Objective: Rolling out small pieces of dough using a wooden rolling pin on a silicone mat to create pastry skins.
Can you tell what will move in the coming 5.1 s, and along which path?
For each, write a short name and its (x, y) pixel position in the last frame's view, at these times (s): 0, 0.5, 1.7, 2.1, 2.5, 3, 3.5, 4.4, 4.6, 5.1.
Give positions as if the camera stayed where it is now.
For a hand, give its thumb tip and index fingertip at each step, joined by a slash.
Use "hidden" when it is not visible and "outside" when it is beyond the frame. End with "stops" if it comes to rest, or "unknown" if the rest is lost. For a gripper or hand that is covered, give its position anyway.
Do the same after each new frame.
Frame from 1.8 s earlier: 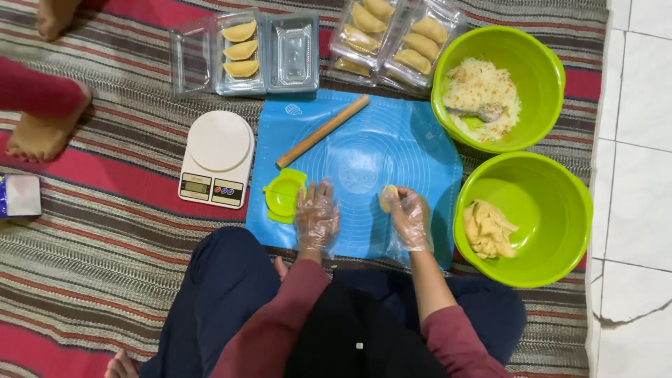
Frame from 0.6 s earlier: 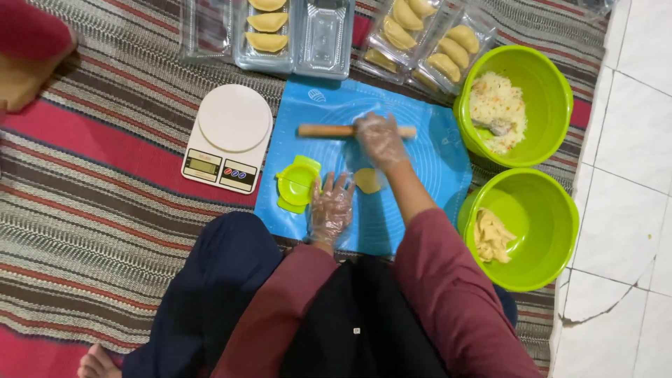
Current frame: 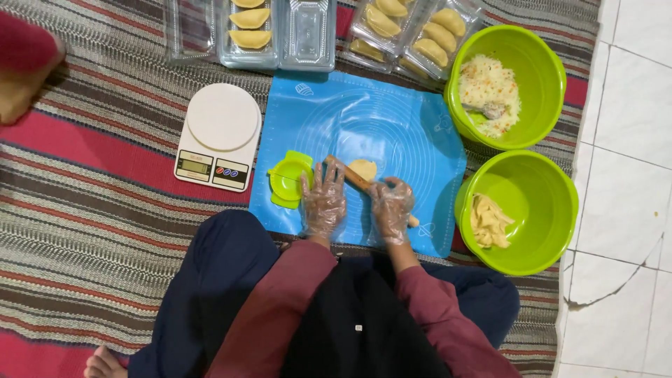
wooden rolling pin: (372, 190) (375, 183) (382, 168) (384, 164) (389, 159) (395, 156) (411, 136) (396, 152) (395, 156) (376, 171)
small flat piece of dough: (362, 171) (362, 171) (362, 171) (362, 171) (362, 171) (362, 171) (363, 158) stops
left hand: (340, 189)/(344, 166) (343, 189)/(354, 167) (341, 195)/(357, 177) (340, 194)/(353, 173) (340, 194)/(351, 172) (342, 195)/(352, 172) (341, 196)/(348, 170) (341, 195)/(359, 171) stops
right hand: (370, 186)/(376, 185) (379, 172)/(394, 149) (379, 146)/(393, 119) (381, 140)/(395, 114) (384, 128)/(400, 106) (398, 129)/(406, 115) (365, 141)/(369, 147) (384, 155)/(392, 144) (385, 154)/(391, 146) (369, 159)/(379, 139)

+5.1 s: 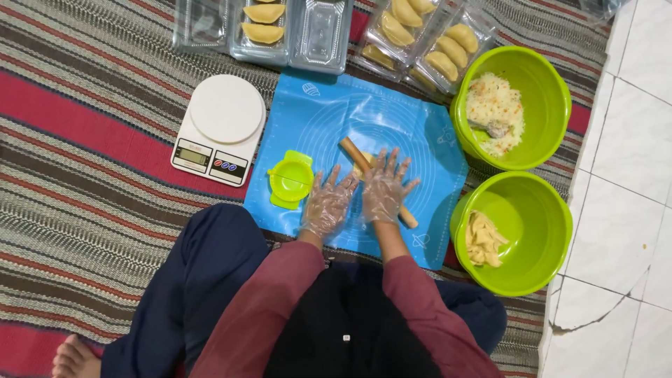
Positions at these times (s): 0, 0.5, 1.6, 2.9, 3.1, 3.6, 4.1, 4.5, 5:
wooden rolling pin: (379, 183) (383, 179) (394, 169) (409, 159) (407, 157) (407, 157) (407, 157) (403, 161) (381, 175)
small flat piece of dough: (364, 166) (364, 166) (364, 166) (364, 166) (364, 166) (367, 162) (365, 151) (369, 158) (369, 158)
right hand: (373, 170)/(385, 151) (370, 163)/(386, 141) (388, 142)/(400, 120) (391, 155)/(395, 150) (373, 167)/(390, 149) (373, 154)/(377, 146) (380, 153)/(397, 143) (399, 166)/(402, 160) (387, 165)/(405, 151)

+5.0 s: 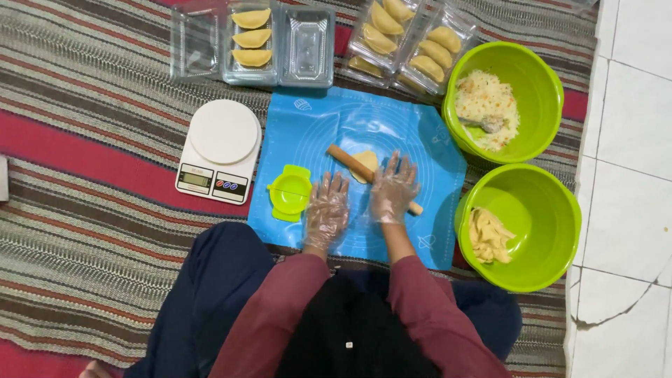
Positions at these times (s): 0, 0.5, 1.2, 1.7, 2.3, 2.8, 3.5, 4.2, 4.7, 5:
wooden rolling pin: (376, 180) (376, 175) (380, 165) (385, 157) (394, 145) (389, 152) (389, 152) (394, 153) (369, 191) (371, 190)
small flat piece of dough: (363, 167) (363, 167) (363, 167) (363, 167) (363, 167) (363, 167) (361, 171) (361, 181) stops
right hand: (380, 170)/(397, 154) (380, 157)/(392, 136) (381, 140)/(390, 121) (380, 128)/(392, 107) (394, 107)/(403, 85) (368, 167)/(374, 175) (367, 166)/(370, 162) (394, 156)/(394, 152) (374, 185)/(383, 176) (380, 180)/(396, 162)

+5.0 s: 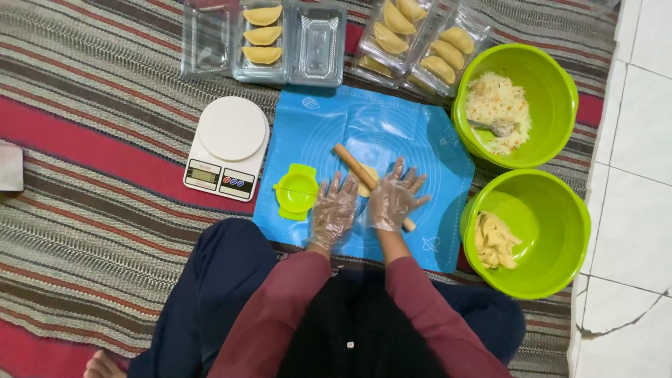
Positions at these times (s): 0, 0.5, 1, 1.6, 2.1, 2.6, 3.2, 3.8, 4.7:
wooden rolling pin: (375, 188) (380, 181) (390, 170) (401, 161) (401, 161) (401, 161) (398, 167) (379, 181) (383, 174)
small flat piece of dough: (365, 180) (365, 180) (365, 180) (360, 175) (368, 178) (365, 155) (371, 169) stops
right hand: (384, 179)/(401, 161) (388, 168)/(402, 146) (390, 147)/(402, 132) (350, 176)/(351, 161) (361, 170)/(366, 167) (379, 153)/(382, 152) (397, 173)/(399, 165) (395, 173)/(412, 157) (397, 161)/(410, 141)

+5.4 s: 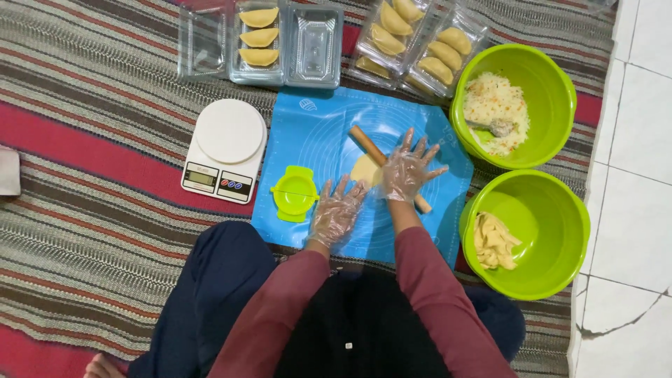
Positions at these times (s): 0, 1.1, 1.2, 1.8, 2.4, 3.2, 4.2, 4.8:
wooden rolling pin: (391, 170) (402, 161) (402, 161) (402, 161) (402, 161) (402, 163) (371, 192) (376, 186)
left hand: (360, 209)/(369, 189) (357, 207)/(361, 187) (357, 208)/(361, 186) (359, 207)/(360, 186) (360, 205)/(357, 179) (353, 211)/(361, 185) (351, 212)/(359, 188) (353, 212)/(360, 191)
right hand: (399, 151)/(413, 129) (384, 174)/(401, 174) (383, 172)/(399, 172) (395, 171)/(393, 166) (383, 162)/(383, 160) (393, 151)/(410, 145) (371, 191)/(393, 172) (373, 176)/(394, 156)

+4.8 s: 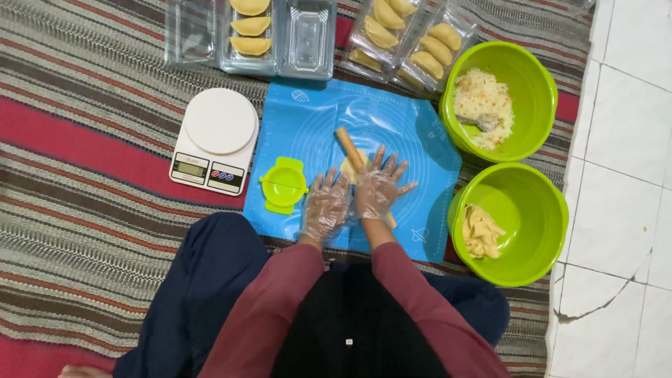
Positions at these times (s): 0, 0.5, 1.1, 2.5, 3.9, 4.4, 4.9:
wooden rolling pin: (366, 177) (369, 172) (375, 166) (390, 178) (382, 154) (365, 162) (358, 156)
left hand: (344, 202)/(351, 183) (347, 198)/(349, 182) (345, 196)/(346, 180) (372, 196)/(376, 192) (337, 213)/(342, 191) (345, 198)/(350, 169) (343, 158)/(337, 153)
right hand: (363, 168)/(384, 148) (367, 153)/(386, 135) (377, 143)/(395, 125) (394, 227)/(387, 197) (384, 163)/(384, 161) (376, 174)/(368, 156) (368, 139)/(389, 120)

